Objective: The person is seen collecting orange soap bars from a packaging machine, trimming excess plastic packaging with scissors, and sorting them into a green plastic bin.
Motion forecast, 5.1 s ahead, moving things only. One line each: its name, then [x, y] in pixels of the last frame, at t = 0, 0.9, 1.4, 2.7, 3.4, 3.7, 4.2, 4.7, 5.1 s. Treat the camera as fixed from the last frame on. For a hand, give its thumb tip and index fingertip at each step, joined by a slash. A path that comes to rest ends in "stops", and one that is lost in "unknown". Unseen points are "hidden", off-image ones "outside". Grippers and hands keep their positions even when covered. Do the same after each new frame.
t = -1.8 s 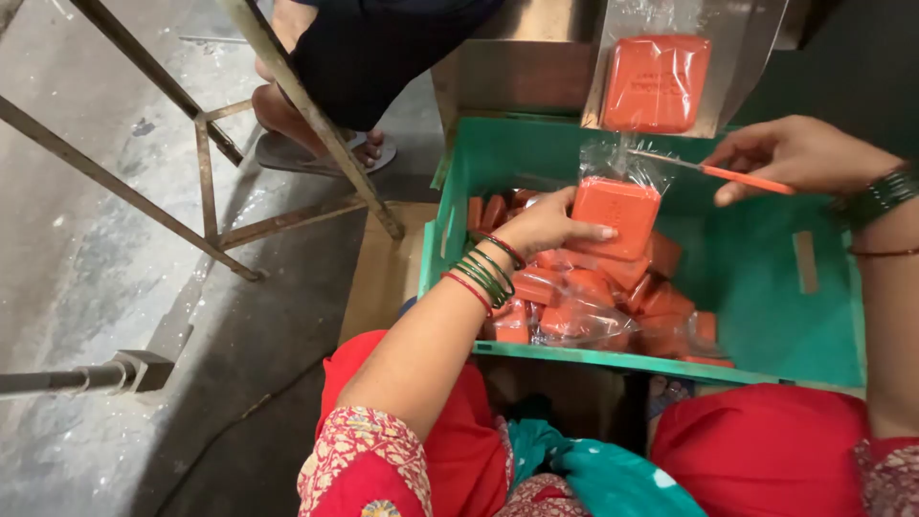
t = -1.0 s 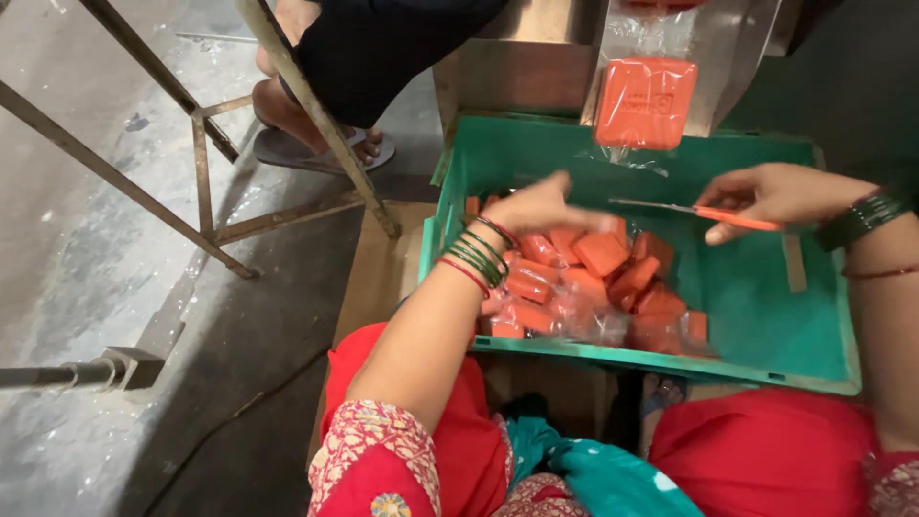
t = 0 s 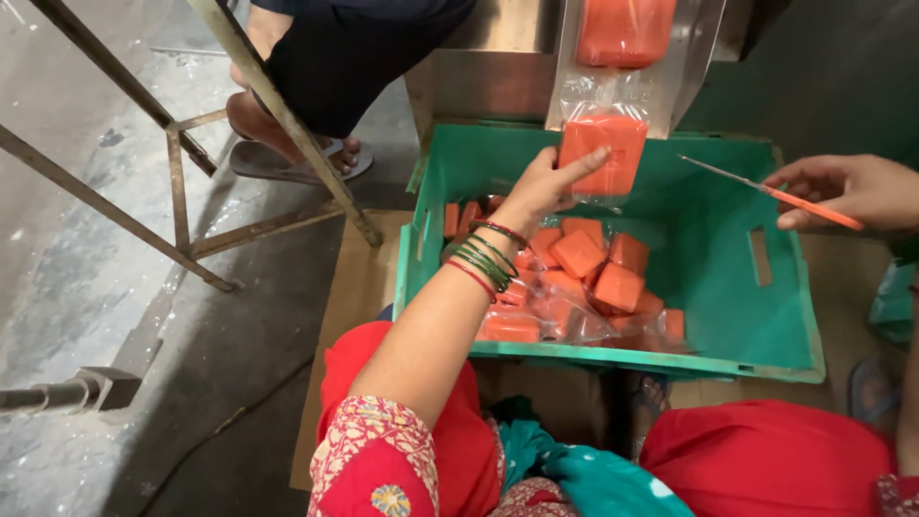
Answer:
orange-handled scissors: [773, 192] [699, 162] [662, 170] [752, 191] [730, 165] [711, 157] [675, 160] [641, 170] [681, 193]
wrapped orange soap bar: [602, 154] [589, 211] [582, 225] hidden hidden hidden hidden hidden hidden
wrapped orange soap bar: [626, 30] [626, 30] [626, 30] [589, 140] [585, 158] [580, 173] [564, 190] [568, 213] hidden
left hand: [599, 154]/[584, 154] [586, 222]/[588, 198] [580, 240]/[580, 220] [599, 156]/[580, 143] [585, 186]/[575, 175] [588, 200]/[579, 182] [580, 218]/[575, 192] [583, 240]/[568, 212] [594, 201]/[582, 169]
right hand: [775, 225]/[770, 192] [710, 192]/[705, 168] [667, 200]/[667, 175] [757, 223]/[746, 186] [734, 195]/[728, 169] [713, 187]/[708, 160] [685, 189]/[685, 166] [652, 200]/[649, 173] [689, 224]/[678, 197]

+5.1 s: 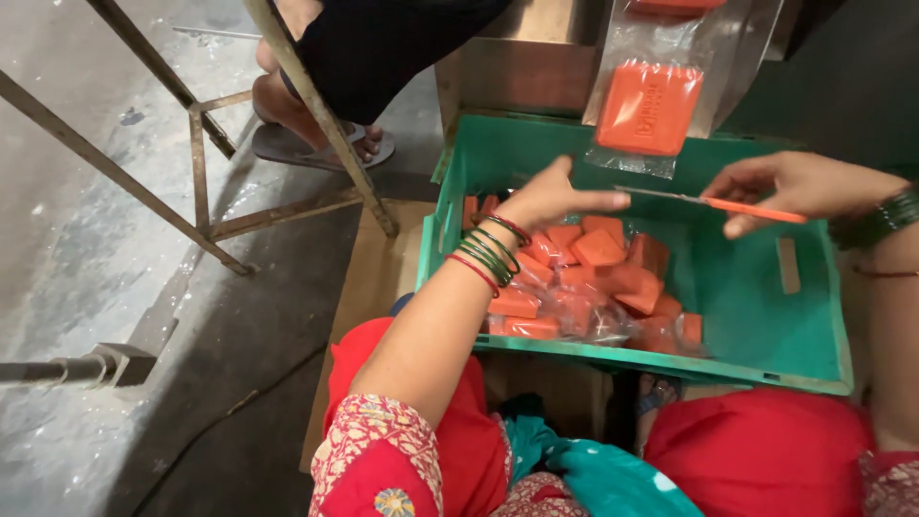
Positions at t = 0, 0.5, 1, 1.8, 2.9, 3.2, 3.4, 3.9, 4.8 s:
orange-handled scissors: [711, 203] [772, 222] [786, 220] [796, 190] [681, 181] [675, 178] [693, 191] [757, 205] [760, 164]
wrapped orange soap bar: [649, 108] [642, 121] [636, 145] [627, 187] [607, 230] [591, 241] hidden hidden hidden
wrapped orange soap bar: [675, 6] [675, 6] [675, 6] [675, 6] [675, 6] [675, 6] [675, 6] [631, 128] [636, 175]
left hand: [621, 207]/[608, 172] [633, 136]/[618, 133] [638, 153]/[617, 134] [628, 196]/[614, 172] [603, 242]/[602, 214] [590, 252]/[581, 231] [591, 255]/[570, 216] [629, 134]/[620, 125] [618, 190]/[608, 174]
right hand: [718, 236]/[706, 206] [779, 254]/[771, 228] [792, 250]/[787, 224] [800, 225]/[794, 189] [690, 213]/[682, 184] [687, 206]/[682, 185] [701, 224]/[688, 195] [764, 239]/[752, 210] [764, 198]/[754, 172]

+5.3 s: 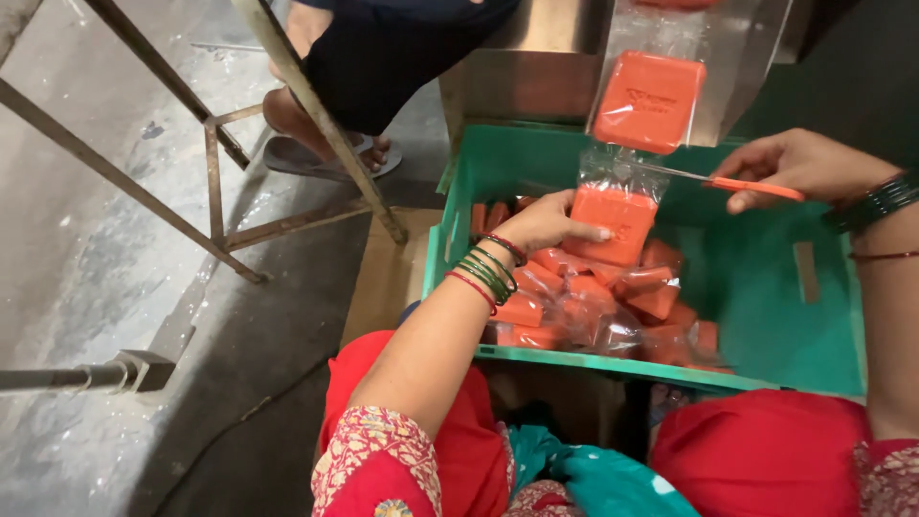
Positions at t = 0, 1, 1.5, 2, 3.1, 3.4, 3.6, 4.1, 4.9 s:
orange-handled scissors: [718, 181] [755, 225] [796, 219] [814, 187] [682, 172] [678, 182] [708, 199] [778, 211] [791, 197]
empty clear plastic wrapper: hidden [631, 135] [636, 147] [640, 175] [624, 209] [596, 268] [533, 212] [494, 209] [494, 209]
wrapped orange soap bar: hidden [661, 35] [661, 35] [661, 35] [661, 35] [661, 35] [661, 35] [640, 117] [631, 177]
left hand: [606, 235]/[608, 209] [620, 164]/[598, 138] [645, 152]/[630, 151] [644, 188]/[661, 194] [617, 257]/[633, 250] [579, 284]/[577, 272] [545, 227]/[478, 151] [632, 145]/[624, 136] [631, 172]/[616, 156]
right hand: [722, 210]/[718, 188] [761, 252]/[761, 229] [798, 250]/[803, 225] [817, 220]/[803, 192] [699, 201]/[683, 184] [696, 211]/[689, 190] [719, 229]/[702, 205] [784, 238]/[778, 219] [791, 228]/[780, 194]

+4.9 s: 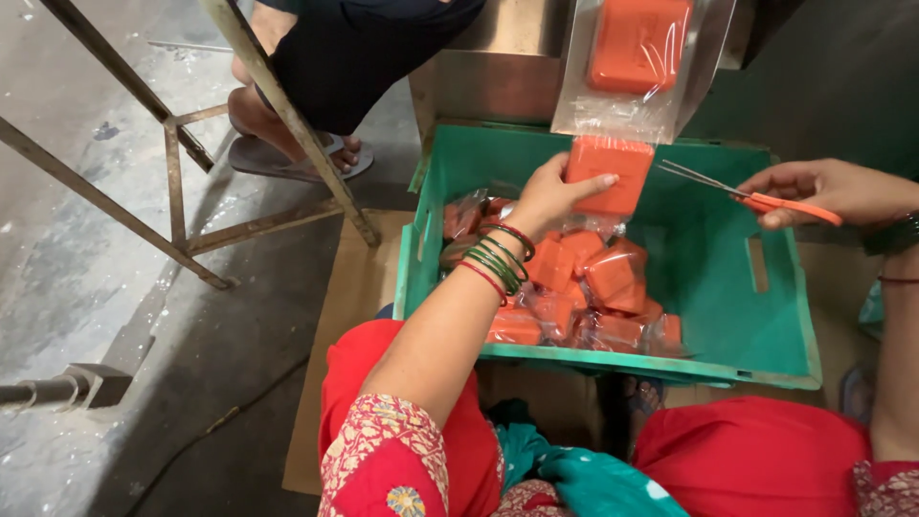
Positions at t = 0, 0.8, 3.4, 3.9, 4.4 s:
orange-handled scissors: [752, 198] [678, 230] [659, 433] stops
wrapped orange soap bar: [609, 177] [582, 276] hidden hidden hidden
wrapped orange soap bar: [638, 45] [592, 197] hidden hidden hidden
left hand: [607, 174]/[592, 159] [579, 280]/[574, 254] unknown
right hand: [754, 227]/[742, 196] [690, 253]/[684, 232] [681, 447]/[668, 409] [690, 449]/[663, 404] [693, 456]/[667, 403]

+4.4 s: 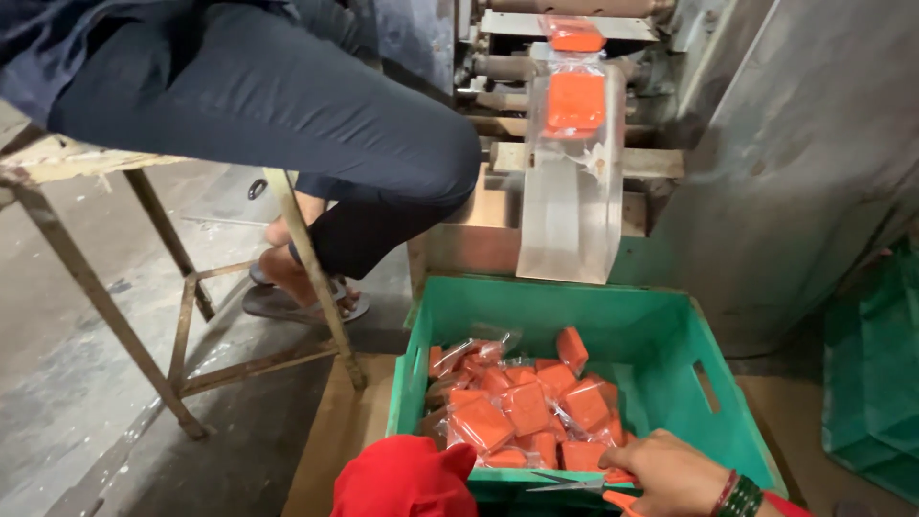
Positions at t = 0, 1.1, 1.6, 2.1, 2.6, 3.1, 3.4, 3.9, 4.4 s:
orange-handled scissors: [603, 491] [586, 490] [605, 485] [768, 394] [623, 347] [578, 361] [592, 373] [605, 402] outside
right hand: [634, 510]/[605, 465] outside/[576, 465] [608, 514]/[597, 464] [738, 426]/[722, 369] [619, 344]/[607, 335] [587, 380]/[560, 348] [608, 388]/[564, 347] [614, 434]/[564, 391] outside

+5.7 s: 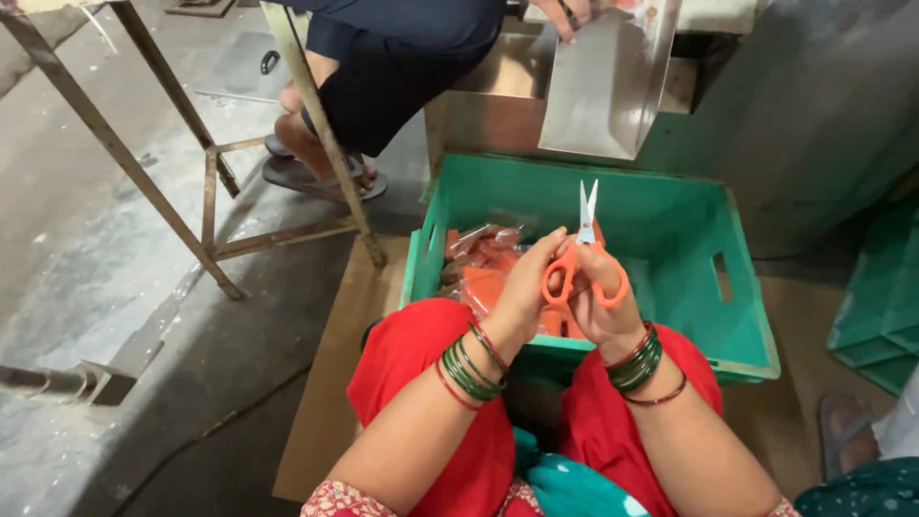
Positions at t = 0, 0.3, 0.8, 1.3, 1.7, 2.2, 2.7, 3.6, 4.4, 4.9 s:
orange-handled scissors: [586, 247] [584, 244] [711, 255] [823, 326] [849, 343] [840, 337] [831, 334] [813, 331] stops
left hand: [557, 233]/[579, 249] [557, 231]/[582, 243] [521, 175]/[576, 174] [523, 171]/[583, 146] [525, 170]/[588, 141] [525, 170]/[586, 141] [523, 172]/[585, 143] stops
right hand: [588, 249]/[564, 253] [587, 247]/[565, 249] [704, 255]/[678, 247] [803, 327]/[788, 321] [833, 343]/[812, 337] [828, 337]/[805, 334] [819, 332]/[794, 331] [799, 332]/[780, 324] [793, 334]/[777, 331] [787, 333]/[773, 330]

